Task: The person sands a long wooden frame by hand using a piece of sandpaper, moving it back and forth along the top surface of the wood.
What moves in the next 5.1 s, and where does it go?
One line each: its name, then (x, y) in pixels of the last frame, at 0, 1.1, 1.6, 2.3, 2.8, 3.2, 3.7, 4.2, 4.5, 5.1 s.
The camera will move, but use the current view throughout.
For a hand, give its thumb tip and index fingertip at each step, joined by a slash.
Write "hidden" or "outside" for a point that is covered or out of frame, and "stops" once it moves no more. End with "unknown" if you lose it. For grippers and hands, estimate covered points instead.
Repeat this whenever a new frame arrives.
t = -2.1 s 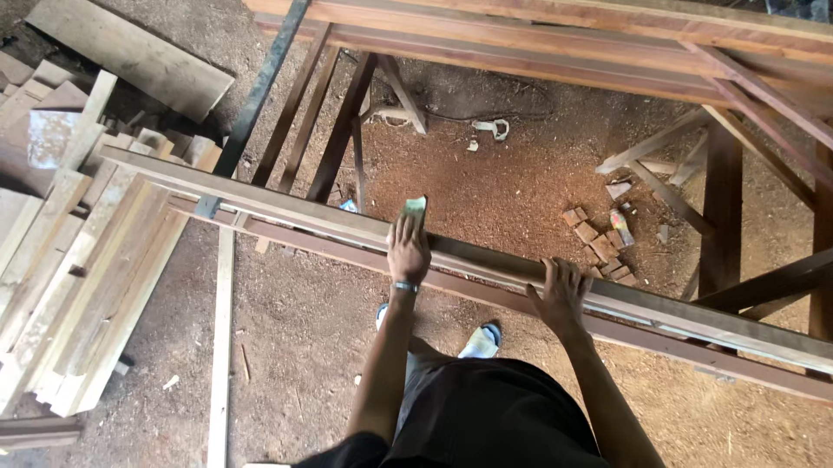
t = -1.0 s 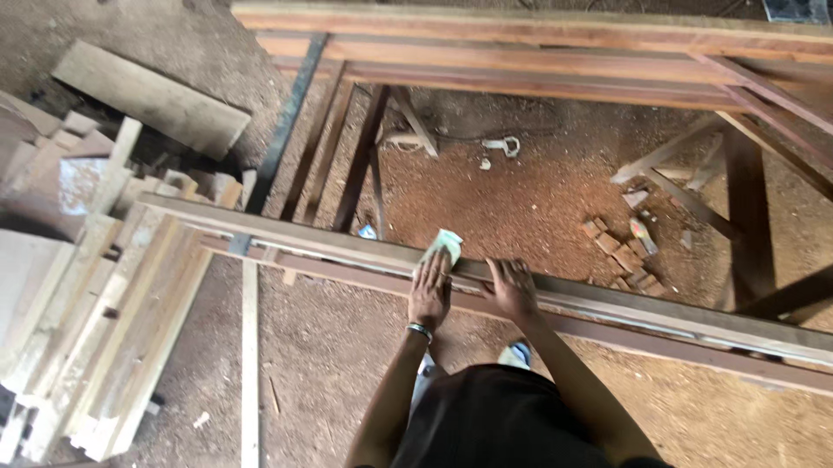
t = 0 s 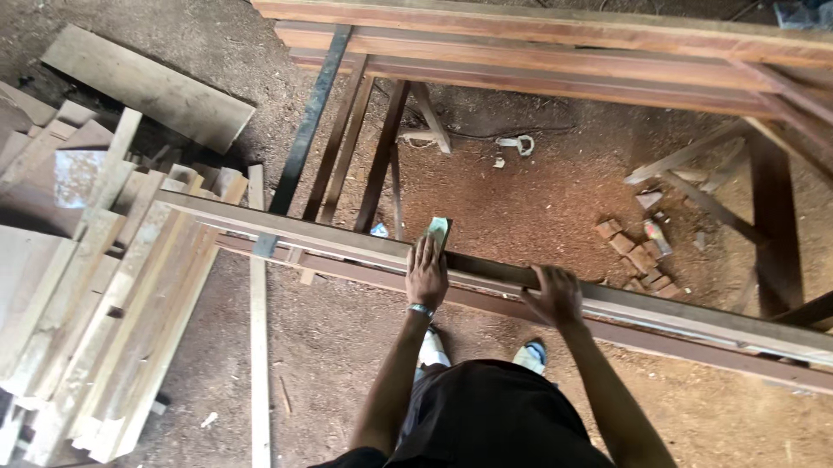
green sandpaper piece: (435, 235) (431, 241) (427, 231) (425, 236) (406, 229) (390, 227) (377, 219) (369, 228) (364, 217) (345, 225)
left hand: (444, 259)/(435, 238) (434, 269)/(435, 241) (436, 252)/(431, 231) (435, 262)/(427, 237) (416, 248)/(410, 226) (402, 247)/(396, 224) (387, 240)/(380, 220) (375, 248)/(371, 223) (372, 239)/(365, 218) (346, 250)/(340, 227)
right hand: (518, 289)/(533, 264) (456, 283)/(473, 251) (462, 289)/(477, 252) (466, 290)/(475, 248) (467, 289)/(478, 249) (466, 289)/(477, 252) (463, 283)/(480, 250) (470, 271)/(487, 249) stops

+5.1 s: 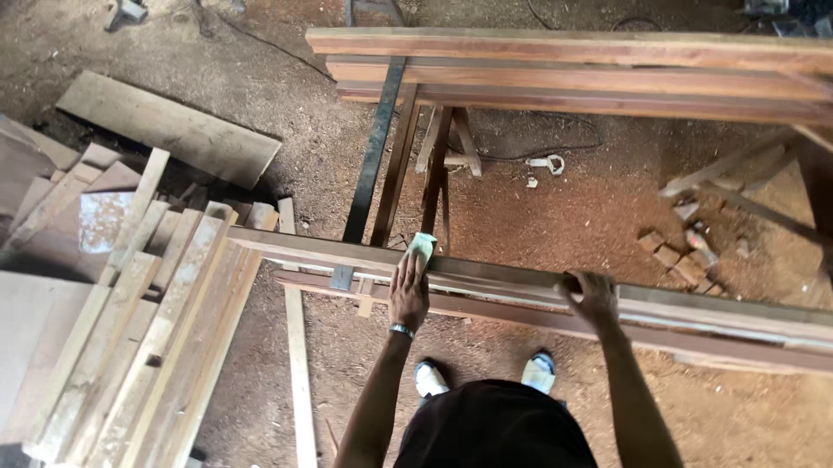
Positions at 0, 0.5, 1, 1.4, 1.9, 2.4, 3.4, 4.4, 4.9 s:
green sandpaper piece: (419, 251) (396, 247) (386, 231) (364, 225) (358, 245) (340, 252) (306, 235) (297, 233) (289, 231)
left hand: (422, 275)/(415, 252) (398, 265)/(393, 245) (393, 271)/(389, 253) (377, 253)/(369, 234) (359, 269)/(357, 248) (345, 276)/(336, 252) (309, 256)/(302, 237) (298, 256)/(293, 236) (294, 256)/(286, 236)
right hand: (554, 289)/(566, 270) (561, 284)/(572, 282) (564, 274)/(575, 274) (561, 282)/(575, 272) (565, 286)/(570, 275) (407, 292)/(416, 266) (396, 298)/(419, 263) stops

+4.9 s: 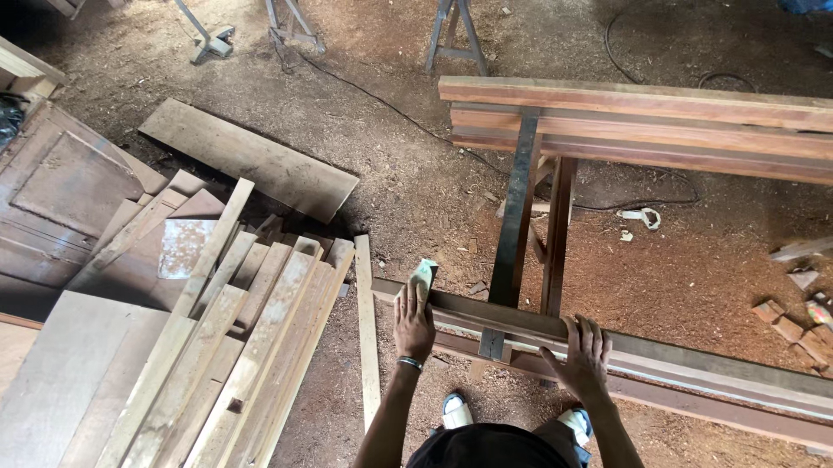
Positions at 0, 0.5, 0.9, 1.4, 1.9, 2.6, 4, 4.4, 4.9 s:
green sandpaper piece: (422, 277) (418, 277) (409, 278) (405, 282) (392, 277) (363, 273) (510, 316) (508, 312) (506, 311)
left hand: (426, 303)/(417, 281) (420, 302)/(411, 281) (414, 304)/(405, 281) (407, 305)/(402, 281) (399, 292)/(391, 275) (374, 286)/(366, 275) (489, 335)/(493, 328) (483, 328)/(487, 323) (460, 308)/(451, 287)
right hand: (538, 354)/(567, 315) (538, 353)/(566, 316) (537, 351)/(565, 316) (537, 356)/(564, 320) (537, 356)/(565, 319) (538, 354)/(566, 316) (493, 350)/(493, 313) (492, 336)/(496, 320) (503, 329)/(493, 307)

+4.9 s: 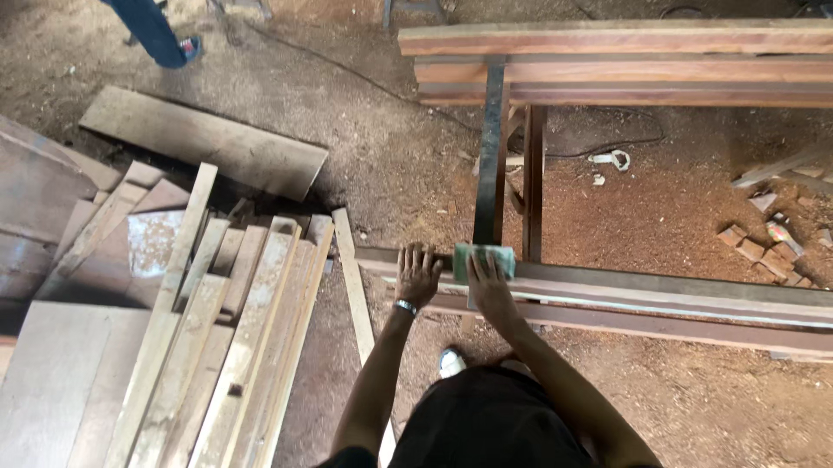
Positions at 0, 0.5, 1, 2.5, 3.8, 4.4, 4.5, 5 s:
green sandpaper piece: (483, 263) (481, 258) (483, 264) (437, 271) (402, 269) (404, 263) (407, 266) (420, 271)
left hand: (439, 264)/(429, 245) (449, 276)/(430, 244) (445, 273)/(431, 235) (402, 275)/(381, 247) (394, 279)/(396, 270) (400, 275)/(398, 263) (400, 277)/(397, 259) (398, 277)/(390, 250)
right hand: (482, 281)/(470, 260) (477, 273)/(468, 251) (487, 273)/(469, 253) (433, 281)/(425, 258) (397, 278)/(388, 256) (404, 275)/(389, 259) (406, 278)/(390, 260) (426, 285)/(408, 262)

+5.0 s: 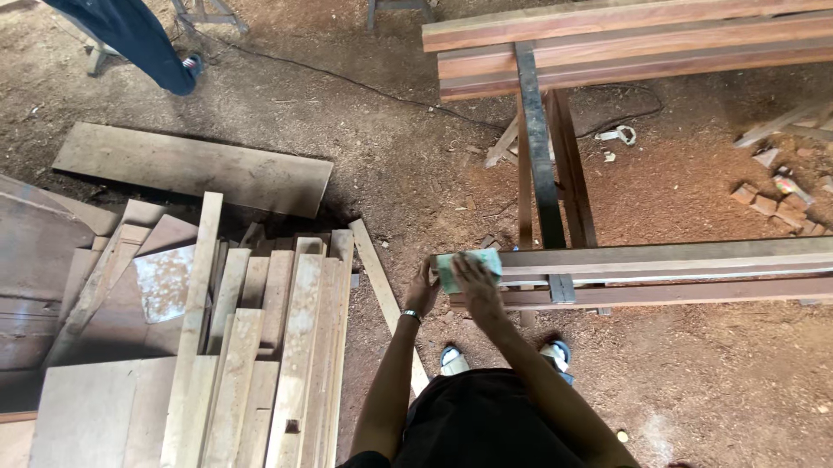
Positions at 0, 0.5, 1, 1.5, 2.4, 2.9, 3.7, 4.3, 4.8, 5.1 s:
green sandpaper piece: (467, 269) (486, 255) (495, 258) (511, 252) (535, 258) (536, 254) (564, 251) (563, 246) (574, 255) (590, 247)
left hand: (442, 279)/(429, 253) (442, 274)/(426, 258) (441, 272)/(424, 257) (444, 270)/(420, 251) (480, 265)/(473, 231) (495, 275)/(497, 237) (505, 280)/(494, 238) (509, 282)/(491, 243) (506, 279)/(493, 243) (505, 276)/(490, 241)
right hand: (475, 282)/(454, 262) (486, 268)/(471, 245) (497, 266)/(482, 245) (511, 260)/(498, 242) (536, 268)/(522, 247) (545, 267)/(528, 243) (568, 261)/(554, 239) (569, 257)/(558, 235) (581, 265)/(567, 240) (597, 258)/(582, 234)

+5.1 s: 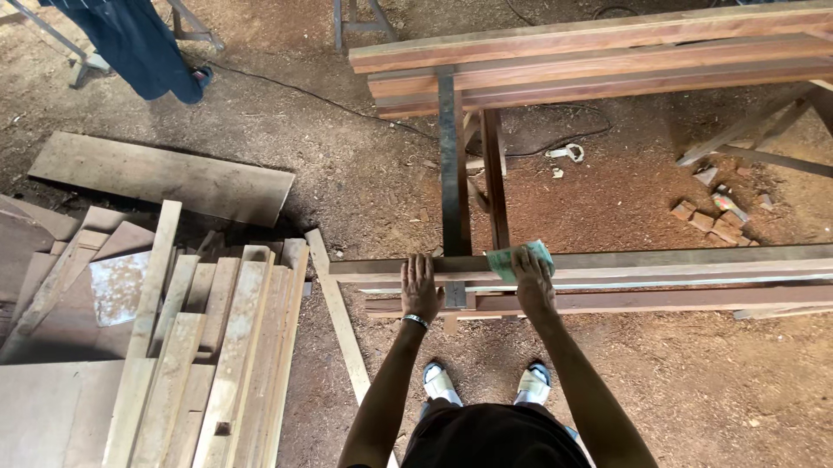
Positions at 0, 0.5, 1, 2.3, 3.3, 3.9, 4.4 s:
green sandpaper piece: (521, 261) (523, 266) (527, 253) (533, 261) (533, 259) (547, 266) (552, 261)
left hand: (440, 286)/(425, 251) (473, 278)/(460, 244) (490, 282)/(481, 243) (500, 276)/(476, 244) (508, 280)/(492, 253) (506, 277)/(489, 250) (508, 282)/(489, 259)
right hand: (528, 272)/(513, 248) (532, 272)/(514, 251) (535, 259)/(518, 244) (537, 274)/(528, 253) (540, 276)/(531, 253) (552, 264)/(542, 242) (564, 275)/(551, 252)

